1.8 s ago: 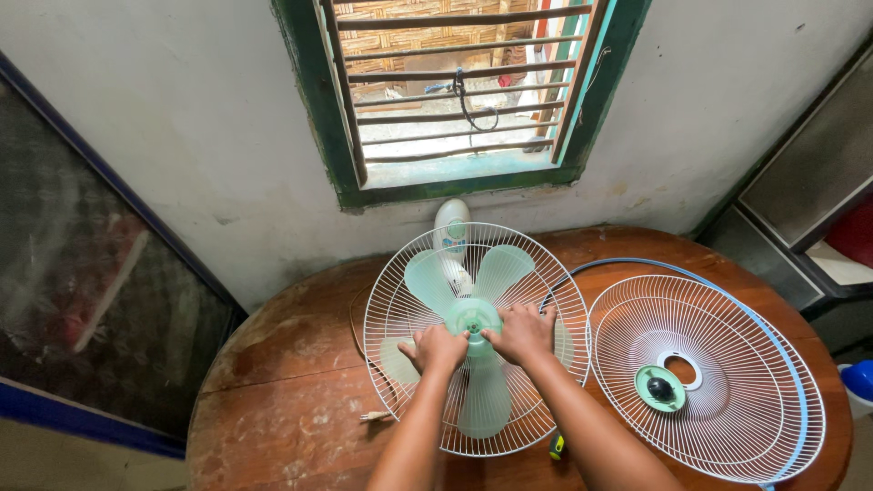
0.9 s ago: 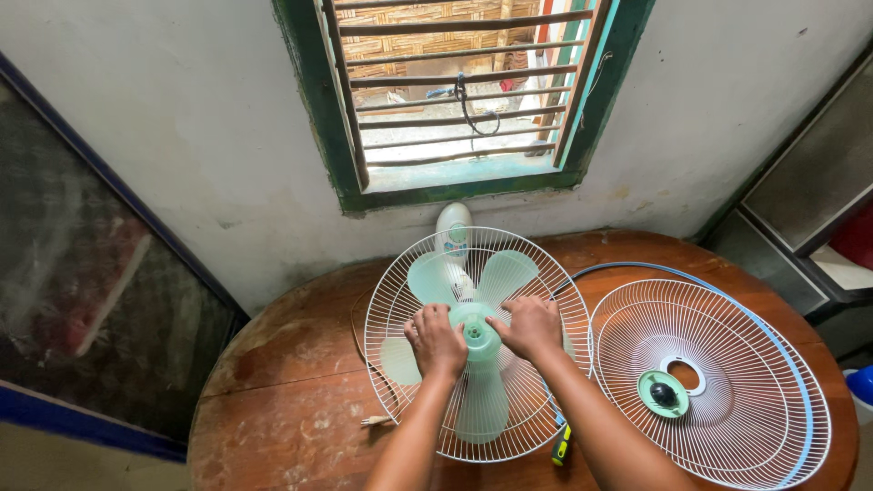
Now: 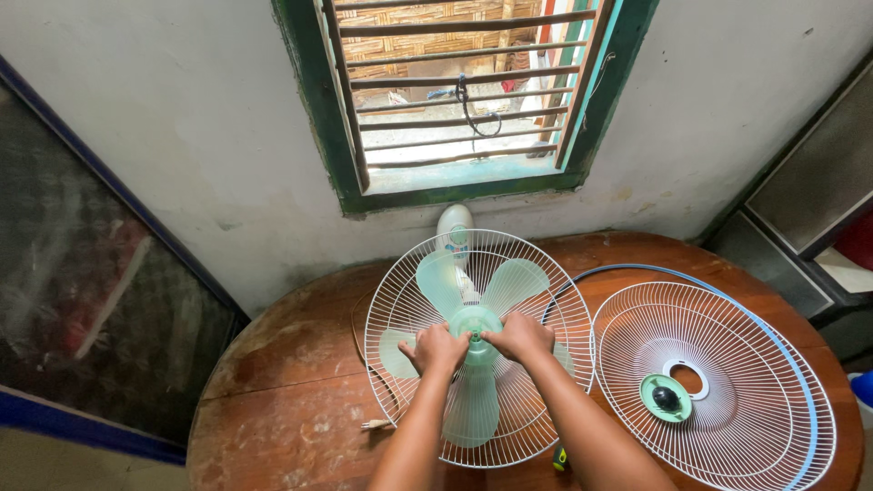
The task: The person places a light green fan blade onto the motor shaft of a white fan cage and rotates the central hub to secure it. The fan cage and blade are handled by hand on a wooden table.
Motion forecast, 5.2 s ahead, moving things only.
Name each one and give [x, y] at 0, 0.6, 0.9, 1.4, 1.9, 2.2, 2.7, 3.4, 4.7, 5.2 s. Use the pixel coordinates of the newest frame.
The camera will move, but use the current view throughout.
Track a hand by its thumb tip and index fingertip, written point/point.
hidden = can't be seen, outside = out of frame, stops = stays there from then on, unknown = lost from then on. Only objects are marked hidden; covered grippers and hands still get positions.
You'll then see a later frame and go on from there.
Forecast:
left hand: [469, 334]/[447, 329] [469, 333]/[447, 332] [469, 333]/[448, 333] [469, 334]/[447, 331] [468, 333]/[446, 328] [468, 332]/[443, 310] [466, 328]/[460, 301] [471, 334]/[454, 331] stops
right hand: [481, 337]/[502, 339] [479, 337]/[500, 331] [480, 337]/[499, 335] [480, 336]/[500, 337] [479, 335]/[503, 335] [482, 339]/[505, 341] [486, 317]/[504, 313] [479, 335]/[499, 331] stops

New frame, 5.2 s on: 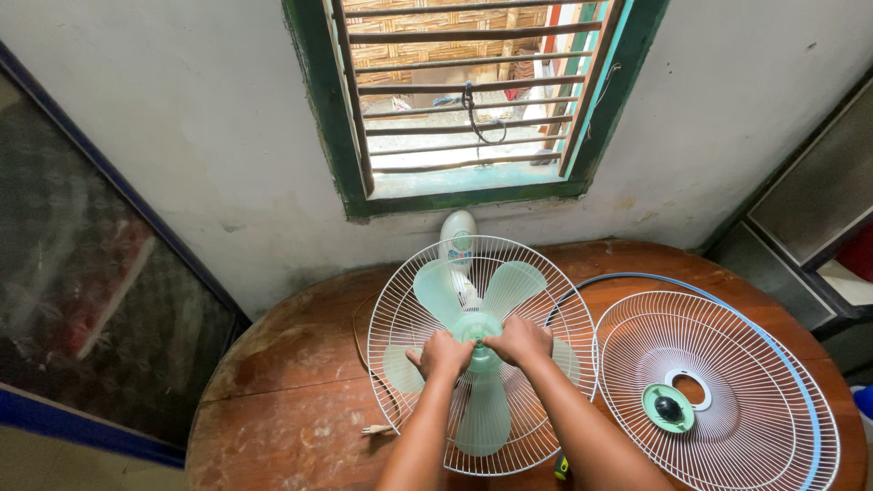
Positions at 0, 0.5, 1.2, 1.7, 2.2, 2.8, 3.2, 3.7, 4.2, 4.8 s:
left hand: [475, 341]/[453, 342] [475, 340]/[453, 338] [474, 344]/[467, 314] [473, 341]/[449, 323] [473, 341]/[452, 329] [471, 342]/[452, 335] [469, 343]/[452, 339] [469, 344]/[453, 339] [473, 340]/[453, 330] [471, 338]/[467, 305]
right hand: [481, 344]/[505, 345] [483, 343]/[507, 340] [500, 321]/[514, 311] [485, 341]/[509, 347] [482, 345]/[509, 343] [482, 344]/[508, 335] [482, 346]/[507, 337] [480, 344]/[507, 334] [482, 346]/[511, 336] [496, 330]/[510, 317]

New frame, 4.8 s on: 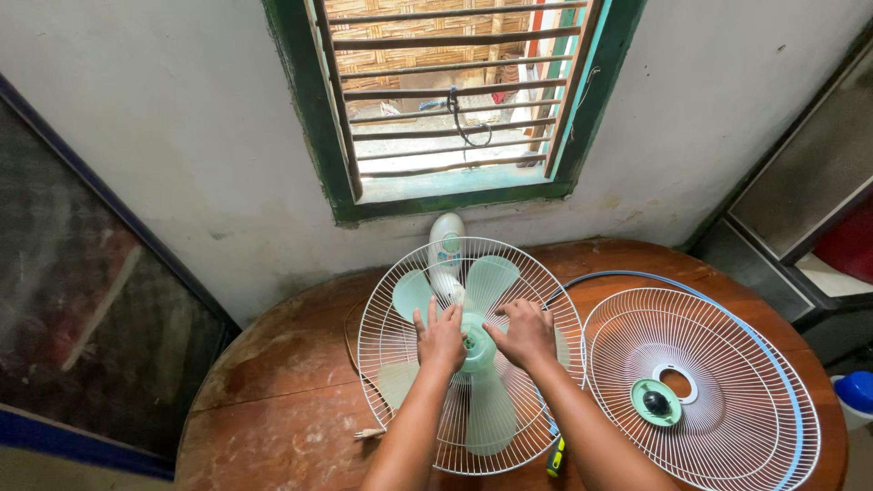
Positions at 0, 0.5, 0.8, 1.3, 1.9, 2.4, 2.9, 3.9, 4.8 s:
left hand: [461, 336]/[457, 304] [460, 337]/[434, 327] [462, 338]/[439, 325] [463, 340]/[445, 334] [460, 340]/[445, 339] [460, 341]/[445, 337] [460, 340]/[444, 337] [463, 341]/[456, 312] [461, 339]/[441, 325]
right hand: [485, 327]/[499, 314] [478, 338]/[501, 333] [474, 336]/[499, 339] [473, 341]/[503, 342] [471, 342]/[501, 344] [472, 342]/[502, 341] [471, 341]/[500, 344] [488, 333]/[500, 313] [472, 338]/[499, 344]

